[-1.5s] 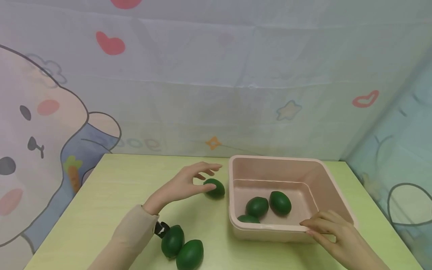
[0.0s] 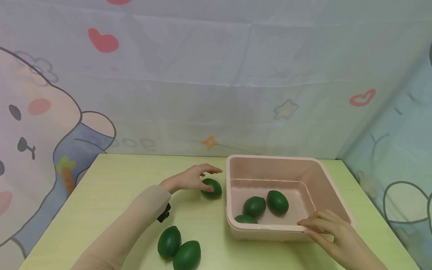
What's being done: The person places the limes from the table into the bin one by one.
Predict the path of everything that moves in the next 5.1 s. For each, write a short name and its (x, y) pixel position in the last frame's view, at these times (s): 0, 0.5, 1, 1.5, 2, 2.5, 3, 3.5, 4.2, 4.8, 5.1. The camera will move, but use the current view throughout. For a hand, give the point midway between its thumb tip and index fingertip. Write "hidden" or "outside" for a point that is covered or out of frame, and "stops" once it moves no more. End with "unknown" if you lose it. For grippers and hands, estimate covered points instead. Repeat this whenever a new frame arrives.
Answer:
green lime: (211, 189) (212, 188) (212, 188) (212, 188) (211, 188) (212, 187) (211, 186) (212, 181) (211, 176) (211, 173) (211, 171)
left hand: (216, 177) (217, 183) (217, 185) (216, 187) (215, 187) (216, 185) (215, 183) (216, 180) (216, 174) (216, 169) (216, 167)

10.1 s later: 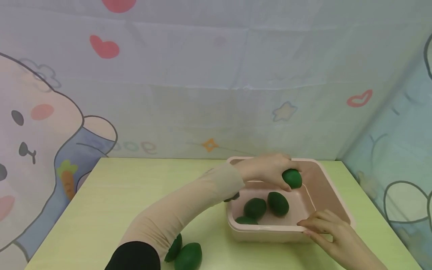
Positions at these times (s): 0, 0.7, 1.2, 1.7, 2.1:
green lime: (292, 178) (287, 209) stops
left hand: (290, 178) (293, 176) (292, 174) (285, 171) (275, 170)

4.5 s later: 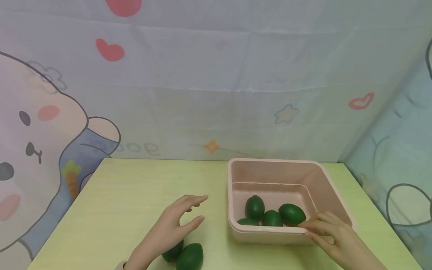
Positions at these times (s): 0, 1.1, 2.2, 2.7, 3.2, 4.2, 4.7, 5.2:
green lime: (173, 250) (173, 250) (173, 243) (173, 244) (172, 242) (172, 230) (176, 219) (183, 206)
left hand: (206, 203) (183, 216) (183, 230) (184, 230) (183, 229) (183, 216) (185, 207) (191, 195)

